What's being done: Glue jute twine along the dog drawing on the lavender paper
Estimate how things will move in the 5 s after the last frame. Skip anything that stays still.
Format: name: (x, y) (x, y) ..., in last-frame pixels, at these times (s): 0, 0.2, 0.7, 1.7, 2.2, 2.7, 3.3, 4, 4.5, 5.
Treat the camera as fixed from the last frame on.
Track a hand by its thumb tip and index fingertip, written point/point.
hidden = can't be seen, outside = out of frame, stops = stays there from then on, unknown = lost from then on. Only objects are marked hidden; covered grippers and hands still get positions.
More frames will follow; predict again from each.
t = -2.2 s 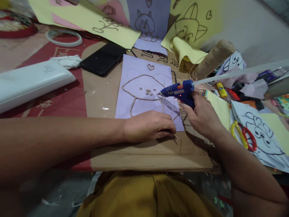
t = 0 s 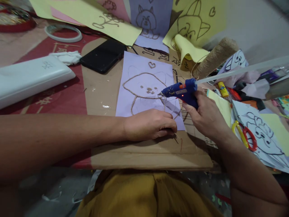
blue hot glue gun: (182, 90) (181, 92) (181, 91) (186, 90) (227, 102) (227, 106) (228, 111) stops
jute twine strand: (176, 136) (176, 136) (176, 136) (176, 136) (178, 124) (172, 100) (172, 92) (160, 88) (158, 90) (159, 91)
left hand: (171, 133)/(174, 136) (172, 134)/(174, 137) (171, 133)/(174, 136) (173, 134)/(174, 137) (176, 125)/(177, 127) (176, 103)/(170, 103) (179, 88)/(169, 94) (150, 81)/(154, 83) (146, 83)/(154, 87) (147, 85)/(158, 91)
right hand: (184, 104)/(182, 92) (183, 105)/(180, 94) (184, 103)/(182, 93) (185, 102)/(185, 94) (229, 107)/(225, 114) unknown

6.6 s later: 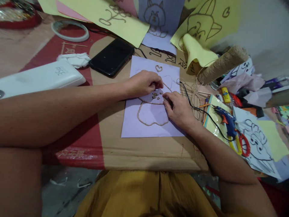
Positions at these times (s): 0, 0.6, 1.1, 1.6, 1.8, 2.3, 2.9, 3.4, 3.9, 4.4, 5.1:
jute twine strand: (163, 93) (163, 94) (163, 96) (164, 98) (164, 98) (164, 99) (164, 98) (163, 99) (163, 98) (163, 97) (163, 96)
left hand: (152, 86)/(162, 89) (152, 86)/(161, 89) (152, 87)/(161, 90) (154, 90)/(163, 96) (154, 90)/(163, 97) (155, 90)/(164, 96) (154, 90)/(163, 96) (154, 90)/(163, 96) (154, 90)/(163, 95) (153, 90)/(163, 95) (152, 89)/(163, 91)
right hand: (164, 102)/(161, 98) (164, 103)/(162, 98) (165, 105)/(165, 101) (165, 104)/(164, 103) (165, 104)/(163, 103) (166, 108)/(164, 104) (166, 108)/(166, 102) (167, 106)/(163, 105) (166, 106)/(162, 104) (165, 105)/(161, 101) (164, 104)/(161, 96)

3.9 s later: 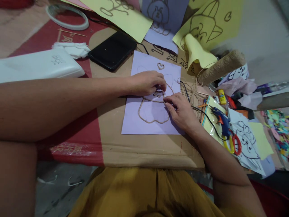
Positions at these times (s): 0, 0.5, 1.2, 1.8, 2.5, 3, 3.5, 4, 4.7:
jute twine strand: (163, 96) (163, 95) (164, 94) (165, 99) (164, 99) (167, 107) (172, 109) (176, 108) (177, 97)
red and yellow scissors: (231, 138) (231, 138) (231, 138) (231, 138) (231, 138) (231, 138) (231, 138) (228, 143) (229, 135)
left hand: (155, 87)/(163, 93) (154, 87)/(163, 93) (153, 86)/(163, 89) (154, 86)/(162, 88) (156, 86)/(162, 90) (157, 86)/(162, 89) (167, 113)/(167, 109) (172, 106)/(169, 108) (173, 97)/(172, 95)
right hand: (167, 104)/(163, 102) (166, 103)/(162, 99) (164, 102)/(162, 95) (170, 101)/(172, 102) (166, 104)/(164, 103) (202, 111)/(201, 112) (232, 129)/(234, 127) (227, 122)/(225, 121) (225, 140)/(229, 135)

